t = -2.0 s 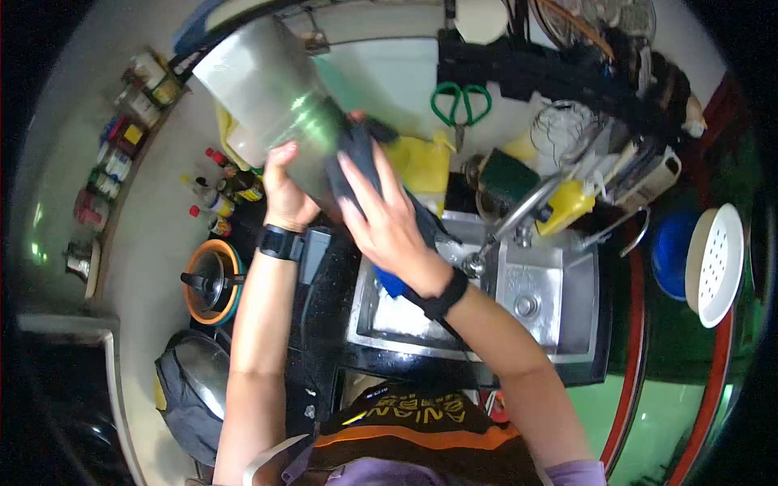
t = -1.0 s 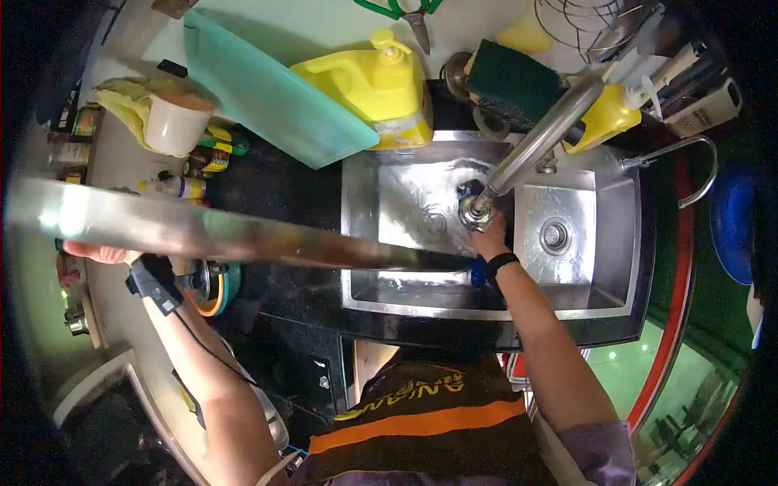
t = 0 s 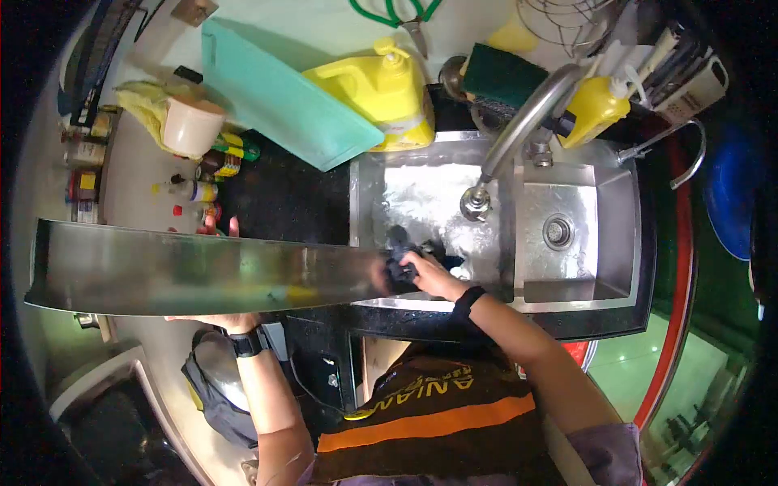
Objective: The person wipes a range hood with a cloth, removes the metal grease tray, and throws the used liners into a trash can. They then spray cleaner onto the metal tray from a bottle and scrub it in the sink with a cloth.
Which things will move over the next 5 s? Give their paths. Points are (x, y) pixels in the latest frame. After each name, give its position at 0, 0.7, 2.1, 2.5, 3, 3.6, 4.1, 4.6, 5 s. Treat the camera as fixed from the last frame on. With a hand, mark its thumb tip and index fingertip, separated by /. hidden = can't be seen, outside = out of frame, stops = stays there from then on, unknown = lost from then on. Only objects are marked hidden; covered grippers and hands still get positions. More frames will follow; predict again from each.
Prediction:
long stainless steel grease tray: (219, 273) (243, 282) (235, 276) (194, 273) (226, 269) (256, 271) (184, 192) (219, 196) (200, 122)
dark grey and blue cloth: (407, 258) (439, 258) (413, 262) (232, 263) (384, 260) (467, 256) (308, 243) hidden (82, 252)
left hand: (164, 311)/(181, 225) (206, 299)/(205, 280) (245, 293)/(230, 277) (243, 293)/(225, 271) (245, 291)/(231, 273) (240, 287)/(228, 274) (258, 260)/(228, 213) (235, 241)/(216, 182) (248, 208)/(233, 153)
right hand: (417, 274)/(404, 261) (431, 246)/(439, 233) (419, 277)/(410, 255) (254, 286)/(237, 249) (396, 282)/(374, 245) (466, 259)/(470, 255) (329, 249)/(323, 214) unknown

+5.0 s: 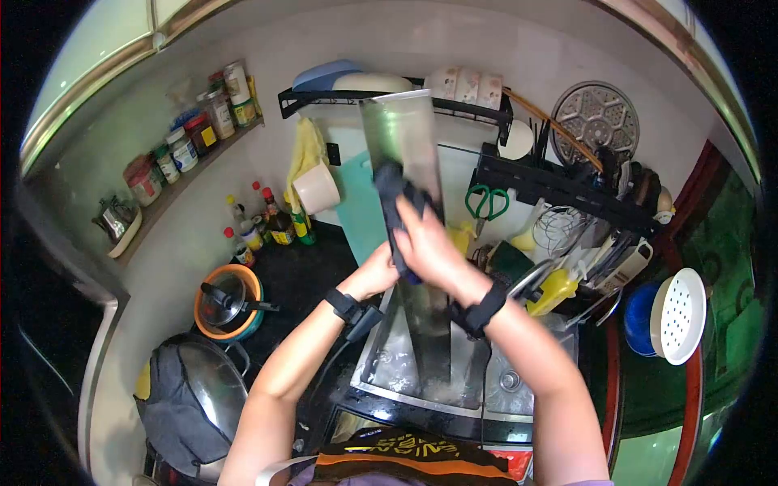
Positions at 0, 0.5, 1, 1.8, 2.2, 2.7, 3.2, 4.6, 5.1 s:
long stainless steel grease tray: (416, 213) (422, 196) (447, 257) (425, 212) (415, 228) (387, 257) (398, 237) (506, 348) (449, 411)
dark grey and blue cloth: (404, 213) (425, 217) (447, 177) (433, 238) (434, 303) (444, 376) (444, 385) stops
left hand: (412, 265)/(419, 237) (414, 265)/(421, 226) (431, 279)/(431, 234) (411, 262)/(428, 254) (415, 271)/(419, 254) (392, 273)/(388, 265) (401, 242)/(401, 229) (333, 355)/(341, 358) (274, 319)/(279, 322)
right hand: (402, 232)/(404, 196) (428, 229)/(426, 208) (443, 182)/(454, 166) (429, 260)/(425, 230) (429, 319)/(430, 296) (460, 387)/(458, 374) (435, 345)/(456, 306) (446, 363)/(446, 360) (397, 405)/(396, 405)

